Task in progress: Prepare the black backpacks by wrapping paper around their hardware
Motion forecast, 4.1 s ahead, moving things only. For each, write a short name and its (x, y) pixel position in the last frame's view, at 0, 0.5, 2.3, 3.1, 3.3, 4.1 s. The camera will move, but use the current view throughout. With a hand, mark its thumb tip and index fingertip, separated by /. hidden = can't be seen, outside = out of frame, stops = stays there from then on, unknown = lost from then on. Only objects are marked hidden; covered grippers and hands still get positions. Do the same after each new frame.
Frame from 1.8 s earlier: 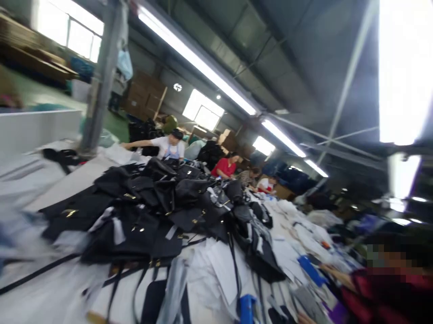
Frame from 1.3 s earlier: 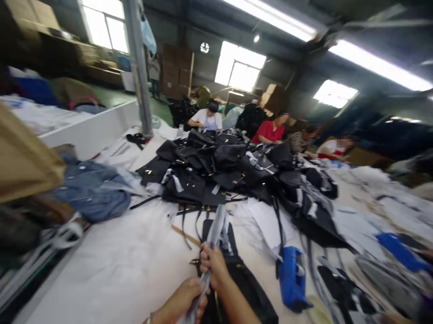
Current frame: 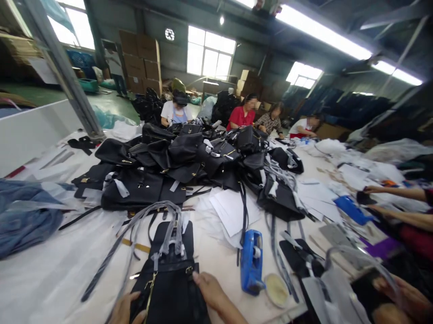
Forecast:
black backpack with plastic-wrapped straps: (173, 290) (168, 301) (169, 308) stops
white wrapping paper sheet: hidden hidden (113, 310) (101, 323) outside (112, 311)
right hand: (199, 272)/(199, 277) (231, 248)/(231, 242) unknown

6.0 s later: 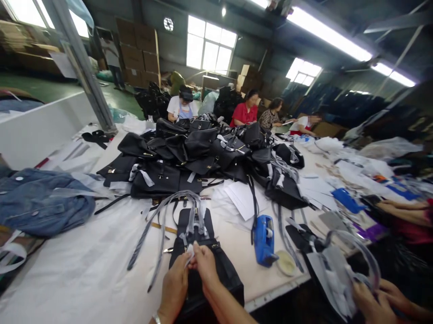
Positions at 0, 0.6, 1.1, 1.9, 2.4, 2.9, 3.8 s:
white wrapping paper sheet: (189, 256) hidden hidden (183, 270) (179, 274) stops
right hand: (192, 246)/(192, 254) (235, 240)/(231, 241) (276, 248)/(276, 257) (263, 264)/(263, 268) (193, 255)/(187, 255) (187, 252)/(187, 249) (182, 246)/(184, 249)

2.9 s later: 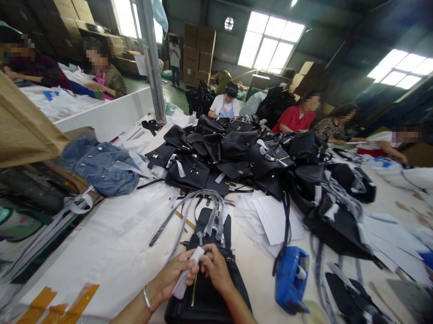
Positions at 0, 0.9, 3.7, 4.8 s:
left hand: (198, 263)/(202, 256) (192, 269)/(196, 275) (198, 279)/(195, 279) (189, 263)/(192, 273)
right hand: (203, 256)/(203, 252) (199, 248)/(200, 250) outside (194, 267)/(201, 251)

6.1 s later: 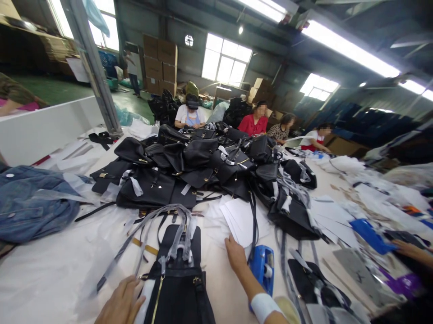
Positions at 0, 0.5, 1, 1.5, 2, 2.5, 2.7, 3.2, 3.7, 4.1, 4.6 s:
white wrapping paper sheet: (220, 232) (225, 246) (172, 281) (171, 292) (198, 300) (205, 293) (210, 292) (216, 296) (217, 289) stops
right hand: (233, 246)/(227, 243) (236, 261)/(229, 255) (199, 291)/(204, 283) (197, 294)/(196, 282) (213, 279)/(212, 281) (216, 271)/(216, 269) (220, 271)/(218, 265) (223, 268)/(221, 267) (232, 264)/(224, 254) (223, 270)/(216, 275) (222, 268)/(224, 276)

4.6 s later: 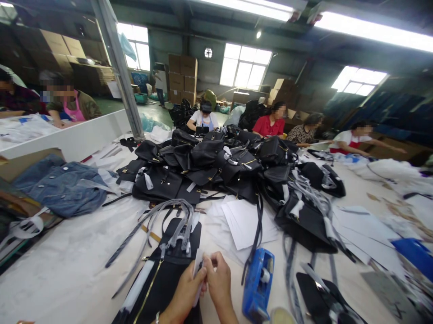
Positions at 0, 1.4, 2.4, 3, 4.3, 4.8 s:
white wrapping paper sheet: (198, 273) (204, 283) (202, 267) (208, 271) (200, 284) (204, 287)
right hand: (206, 256)/(209, 265) (211, 268)/(208, 274) (208, 260)/(207, 272) (213, 262)/(213, 271) (247, 280)/(245, 283) (268, 302)/(269, 316)

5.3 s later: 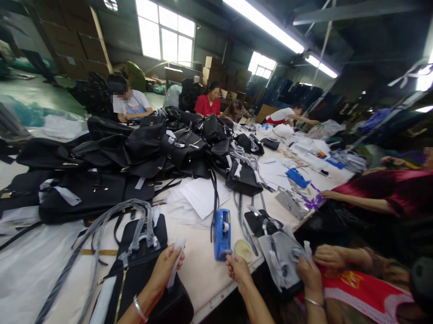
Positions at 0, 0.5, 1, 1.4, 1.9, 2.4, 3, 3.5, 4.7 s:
white wrapping paper sheet: (175, 262) (173, 260) (167, 261) (175, 253) (169, 260) (172, 258) (171, 260) (172, 260) (171, 265)
left hand: (184, 246)/(185, 252) (182, 245)/(183, 252) (173, 243)/(179, 244) (180, 241)/(181, 233) (169, 249)/(179, 250) (177, 252)/(183, 252) (178, 252)/(178, 258) (179, 252)/(178, 256) (178, 257)/(179, 250)
right hand: (229, 257)/(230, 264) (188, 243)/(184, 246) (179, 239)/(181, 233) (180, 236)/(179, 235) (180, 246)/(180, 240) (173, 260)/(175, 246) (229, 241)/(232, 249) (228, 249)/(230, 258) (179, 257)/(174, 261)

